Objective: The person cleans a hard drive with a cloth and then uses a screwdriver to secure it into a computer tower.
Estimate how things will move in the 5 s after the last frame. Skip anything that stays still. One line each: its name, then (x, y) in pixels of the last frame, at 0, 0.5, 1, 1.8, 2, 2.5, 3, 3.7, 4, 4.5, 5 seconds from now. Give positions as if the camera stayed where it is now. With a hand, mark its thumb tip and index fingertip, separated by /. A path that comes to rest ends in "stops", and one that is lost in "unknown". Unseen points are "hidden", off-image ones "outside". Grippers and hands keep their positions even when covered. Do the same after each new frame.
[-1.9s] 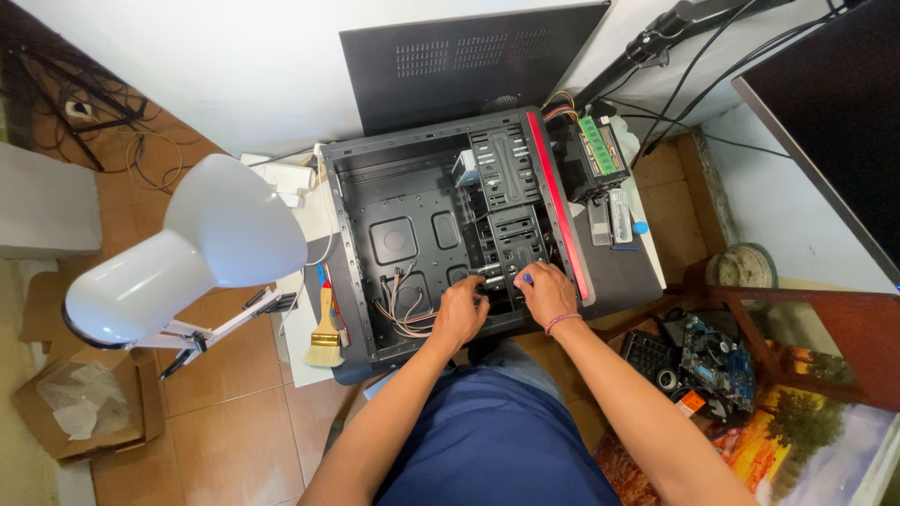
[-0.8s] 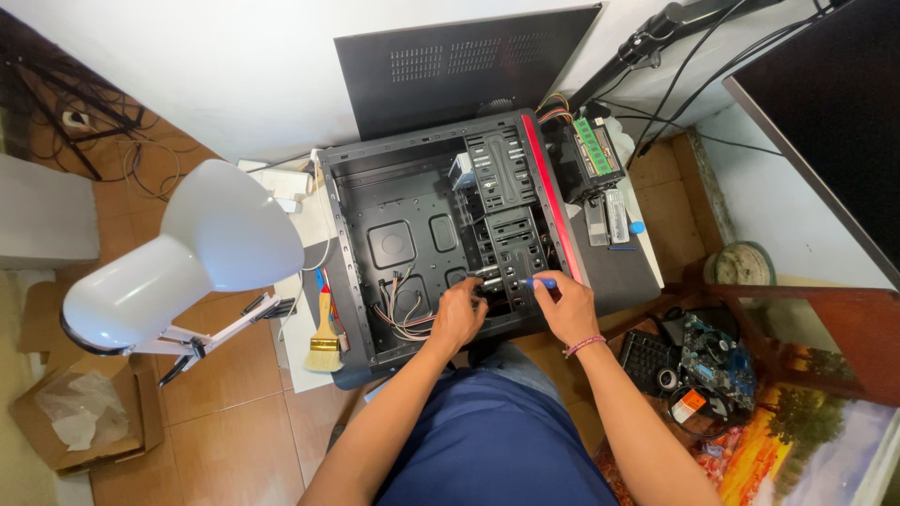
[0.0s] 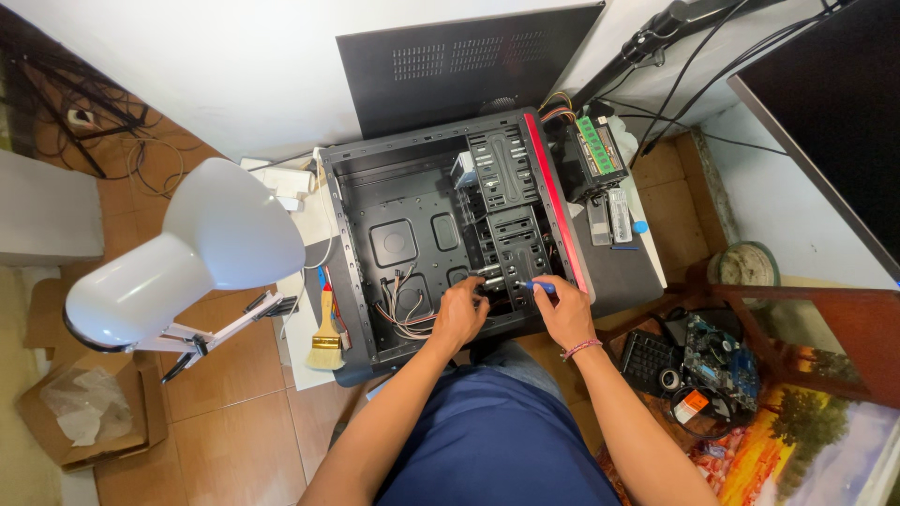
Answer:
blue-handled screwdriver: (539, 287) (535, 287) (530, 284) (523, 280) (521, 279) hidden hidden hidden hidden hidden hidden
right hand: (535, 287)/(536, 280) (532, 291)/(532, 280) (518, 277)/(537, 280) (518, 272)/(540, 281) (527, 278)/(530, 269) (519, 276)/(530, 264) (519, 270)/(536, 267) (521, 276)/(530, 266) (512, 267)/(532, 267) stops

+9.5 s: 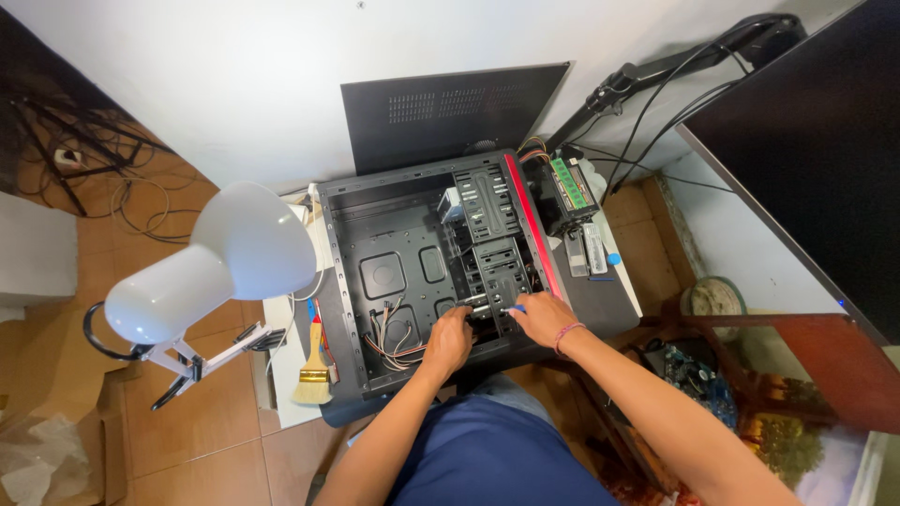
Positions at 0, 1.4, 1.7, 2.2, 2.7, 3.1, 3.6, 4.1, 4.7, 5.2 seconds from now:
blue-handled screwdriver: (516, 309) (579, 311) (579, 309) (569, 289) (583, 286) (600, 281) (600, 281) (600, 281) hidden hidden
left hand: (464, 324)/(468, 308) (478, 315)/(468, 310) (483, 315)/(472, 311) (476, 322)/(475, 314) (526, 289)/(521, 276) outside/(899, 277) outside outside outside outside
right hand: (510, 311)/(522, 313) (573, 314)/(577, 313) (570, 315)/(572, 314) (558, 296)/(562, 289) (582, 290)/(575, 290) (545, 294)/(539, 291) (523, 304)/(516, 299) (529, 302)/(522, 295) (538, 299)/(532, 293) (560, 293)/(553, 287)

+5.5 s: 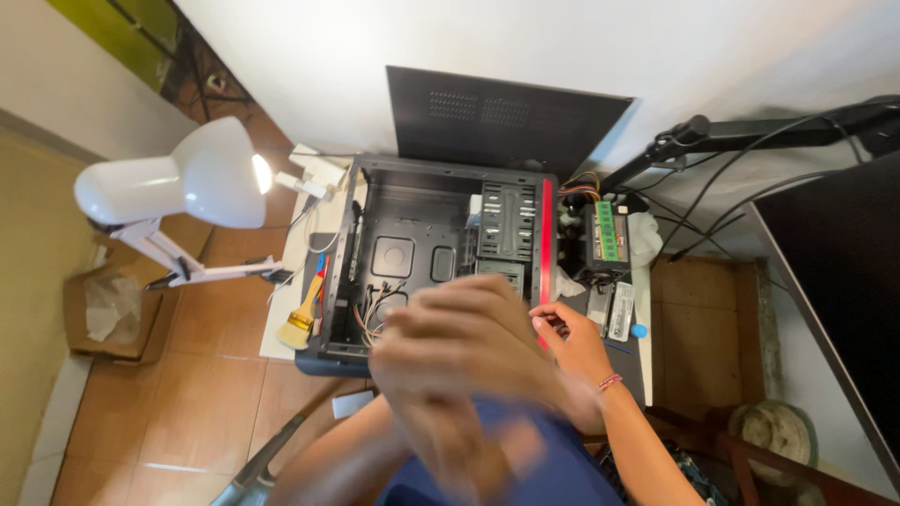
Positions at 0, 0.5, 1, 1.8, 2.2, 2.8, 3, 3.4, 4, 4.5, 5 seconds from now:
blue-handled screwdriver: hidden (562, 327) (552, 331) (578, 366) (565, 393) (562, 379) (565, 343) (551, 304) (593, 337) (546, 345) (562, 358)
crumpled white cleaning cloth: (568, 285) (568, 285) (568, 285) (568, 285) (568, 285) (568, 285) (568, 285) (562, 278) (567, 306) (568, 315) (568, 315)
bundle of coloured case wires: (368, 318) (368, 318) (368, 318) (368, 318) (405, 336) (395, 338) (397, 336) (402, 330) (405, 325) (404, 330) (401, 337)
left hand: (537, 354)/(576, 355) (405, 339)/(406, 334) (378, 420)/(369, 422) (411, 327)/(406, 323) (403, 329)/(408, 310) (390, 327)/(387, 311) (390, 329)/(389, 310) (389, 319)/(390, 308) (402, 311)/(393, 310) (401, 325)/(390, 315) (390, 320)/(374, 283)
right hand: (536, 320)/(533, 315) (567, 329)/(562, 325) (544, 337)/(566, 340) (565, 369)/(569, 366) (554, 389)/(556, 387) (550, 371)/(558, 374) (555, 338)/(555, 341) (544, 299)/(538, 301) (590, 332)/(595, 344) (544, 360)/(555, 353) (563, 362)/(569, 351)

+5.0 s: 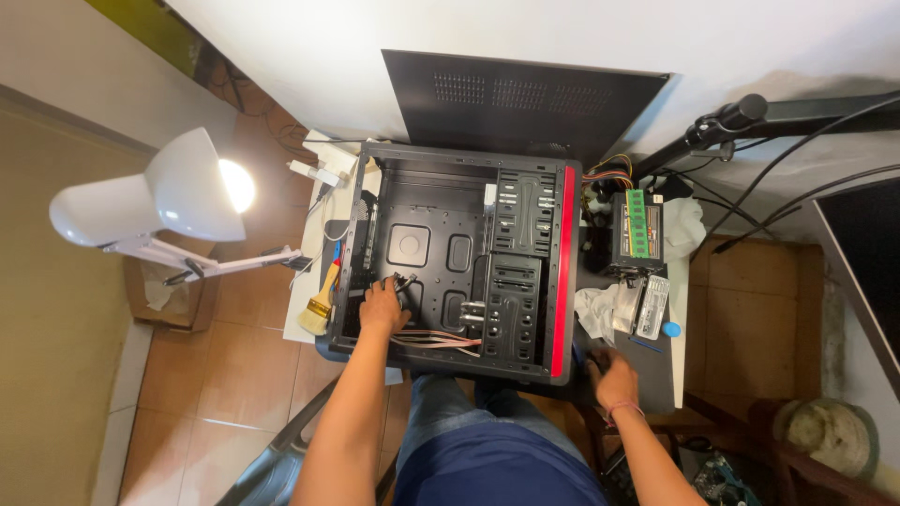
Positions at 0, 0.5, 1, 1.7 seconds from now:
blue-handled screwdriver: (592, 353) (583, 349) (575, 345) (575, 345)
bundle of coloured case wires: (419, 332) (412, 330) (437, 335) (478, 362)
left hand: (407, 315)/(390, 275) (401, 298)/(405, 291) (419, 334)/(431, 323) (491, 342)/(494, 335)
right hand: (591, 363)/(599, 350) (574, 399)/(580, 394) (550, 407)/(556, 404) (570, 442)/(572, 436)

